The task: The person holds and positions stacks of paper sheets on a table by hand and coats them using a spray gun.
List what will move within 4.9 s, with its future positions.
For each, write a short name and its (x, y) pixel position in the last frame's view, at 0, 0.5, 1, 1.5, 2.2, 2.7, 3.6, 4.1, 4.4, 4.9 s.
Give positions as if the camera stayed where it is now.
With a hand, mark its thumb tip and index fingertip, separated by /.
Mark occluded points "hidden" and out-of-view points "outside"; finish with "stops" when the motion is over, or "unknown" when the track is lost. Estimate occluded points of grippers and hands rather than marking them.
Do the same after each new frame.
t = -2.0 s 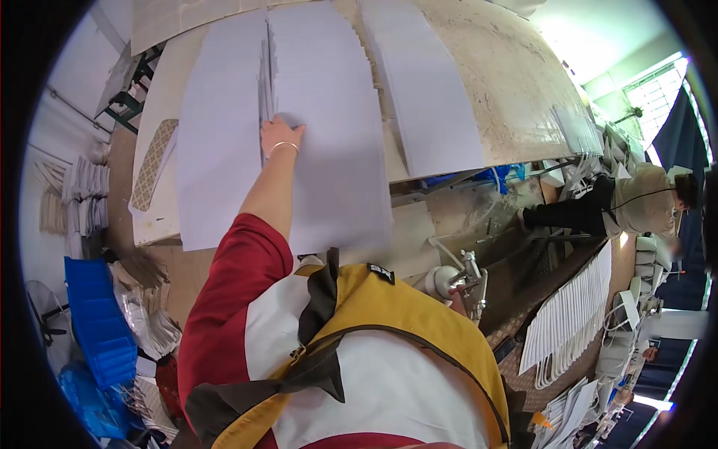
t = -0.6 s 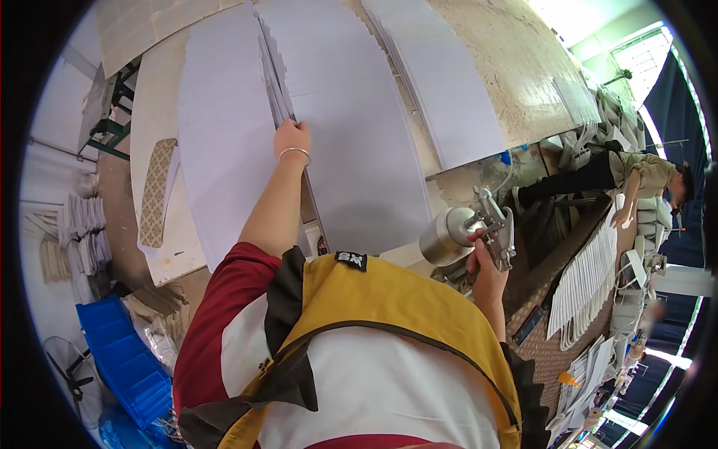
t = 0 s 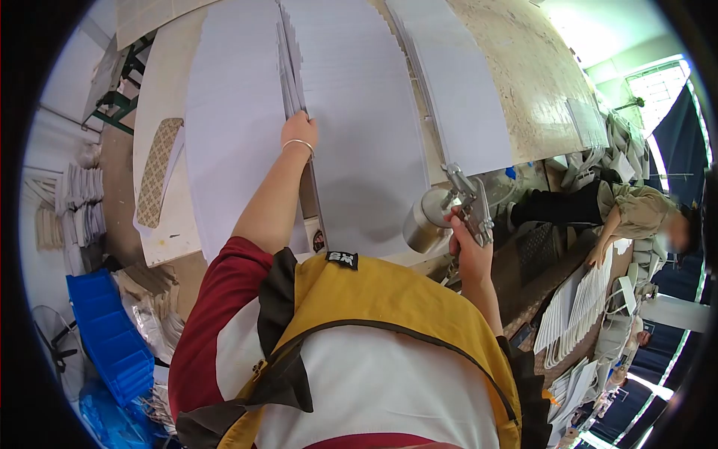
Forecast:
metal spray gun with cup: (451, 211) (439, 204) (435, 194) (438, 198) (419, 204) (420, 205) (431, 207) (420, 202) (448, 193) (445, 188)
fanned stack of white paper sheets: (359, 114) (355, 93) stops
left hand: (312, 120)/(305, 122) (361, 139)/(361, 115) (382, 147)/(374, 120) (381, 145)/(374, 117) unknown
right hand: (455, 220)/(454, 211) (440, 209)/(438, 200) (436, 196)/(435, 191) (436, 202)/(435, 203) (418, 215)/(419, 222) (417, 218)/(420, 221) (429, 220)/(431, 221) (424, 214)/(424, 215) (447, 198)/(445, 206) (445, 195)/(444, 200)

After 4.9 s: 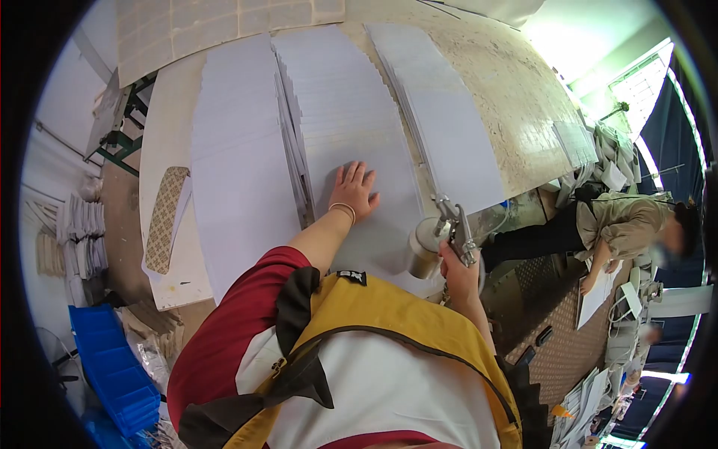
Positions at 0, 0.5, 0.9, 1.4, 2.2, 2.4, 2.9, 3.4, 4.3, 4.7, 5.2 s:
metal spray gun with cup: (442, 236) (442, 233) (439, 228) (428, 227) (418, 229) (414, 237) (421, 241) (415, 230) (404, 211) (402, 202) (398, 183)
right hand: (442, 242)/(441, 247) (445, 241)/(443, 245) (438, 237)/(438, 240) (431, 235)/(431, 237) (418, 242)/(418, 242) (417, 250)/(418, 249) (424, 253)/(424, 253) unknown

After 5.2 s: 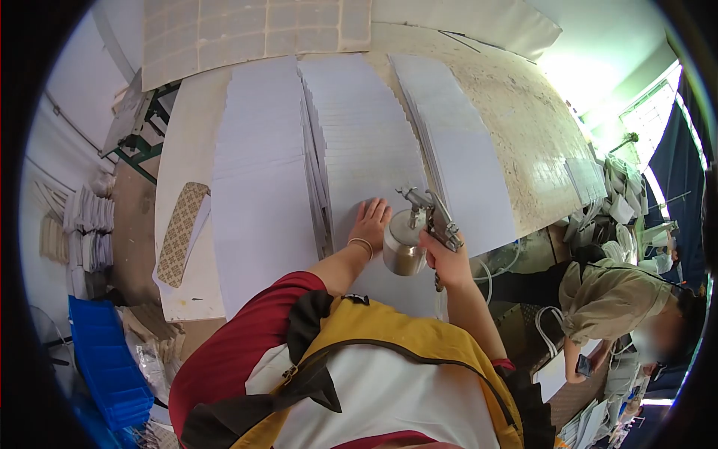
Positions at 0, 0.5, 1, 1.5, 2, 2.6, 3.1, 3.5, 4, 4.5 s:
metal spray gun with cup: (421, 228) (426, 205) (415, 175) (413, 163) (411, 159) (414, 155) (418, 153) (417, 148) (413, 143) (421, 146)
right hand: (423, 233)/(422, 235) (428, 211)/(427, 215) (418, 175)/(418, 183) (412, 163)/(413, 167) (408, 157)/(409, 162) (416, 149)/(416, 159) (418, 149)/(419, 157) (418, 141)/(419, 152) (413, 137)/(415, 146) (421, 137)/(422, 148)

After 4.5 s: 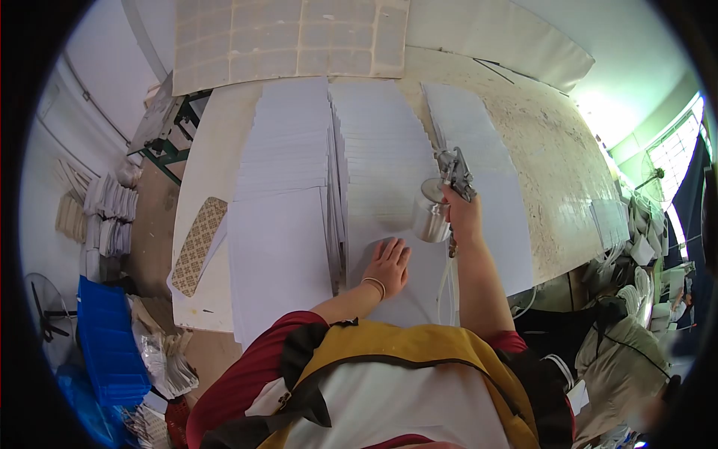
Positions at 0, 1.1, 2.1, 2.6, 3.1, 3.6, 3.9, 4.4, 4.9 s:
metal spray gun with cup: (444, 193) (437, 213) (439, 225) (446, 223) (453, 230) (455, 247) (453, 257) (449, 264) (452, 268)
right hand: (444, 184)/(445, 195) (437, 209)/(438, 215) (442, 220)/(442, 234) (449, 219)/(447, 228) (456, 228)/(455, 237) (458, 249)/(456, 256) (453, 257)/(453, 265) (451, 267)/(450, 273) (453, 272)/(452, 276)

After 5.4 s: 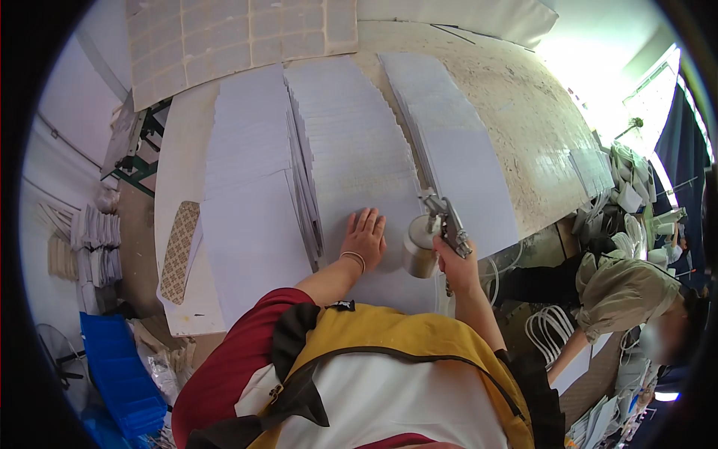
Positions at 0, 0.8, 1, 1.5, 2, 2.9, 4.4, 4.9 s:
metal spray gun with cup: (436, 233) (430, 240) (444, 234) (446, 232) (446, 245) (460, 289) (427, 400) (374, 394)
right hand: (435, 238)/(435, 242) (430, 243)/(428, 247) (443, 237)/(442, 241) (445, 234)/(444, 239) (446, 250)/(445, 251) (463, 297)/(460, 288) (413, 404)/(413, 396) (381, 405)/(380, 397)

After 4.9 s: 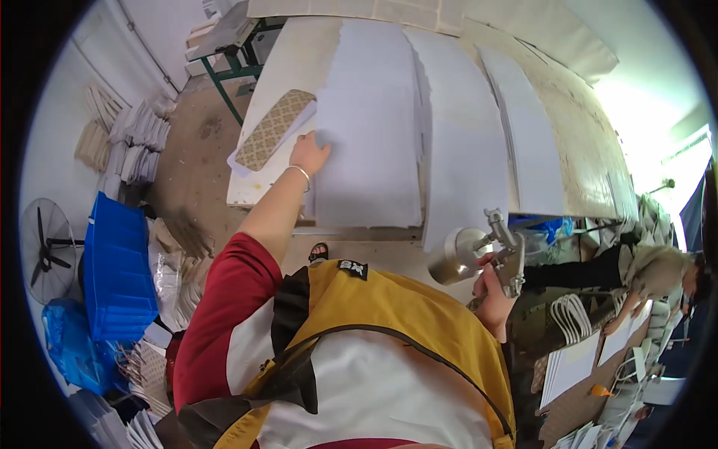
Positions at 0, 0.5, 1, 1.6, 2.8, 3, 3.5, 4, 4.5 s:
metal spray gun with cup: (482, 254) (395, 171) (406, 168) (413, 173) (405, 163) (404, 165) (404, 166) (403, 151) (415, 153)
fanned stack of white paper sheets: (367, 123) (377, 115) (377, 118) (373, 120) (372, 113) (371, 112) (368, 103) stops
left hand: (327, 145)/(312, 135) (328, 120)/(321, 104) (329, 121)/(328, 105) (328, 123)/(323, 109) (333, 126)/(320, 119) (333, 125)/(319, 118) (351, 133)/(347, 111) (354, 136)/(351, 114) (371, 150)/(369, 120)
right hand: (487, 266)/(487, 258) (401, 179)/(403, 174) (404, 175)/(407, 170) (413, 178)/(413, 174) (401, 173)/(404, 171) (401, 177)/(403, 170) (400, 179)/(403, 172) (403, 157)/(403, 153) (415, 155)/(415, 154)

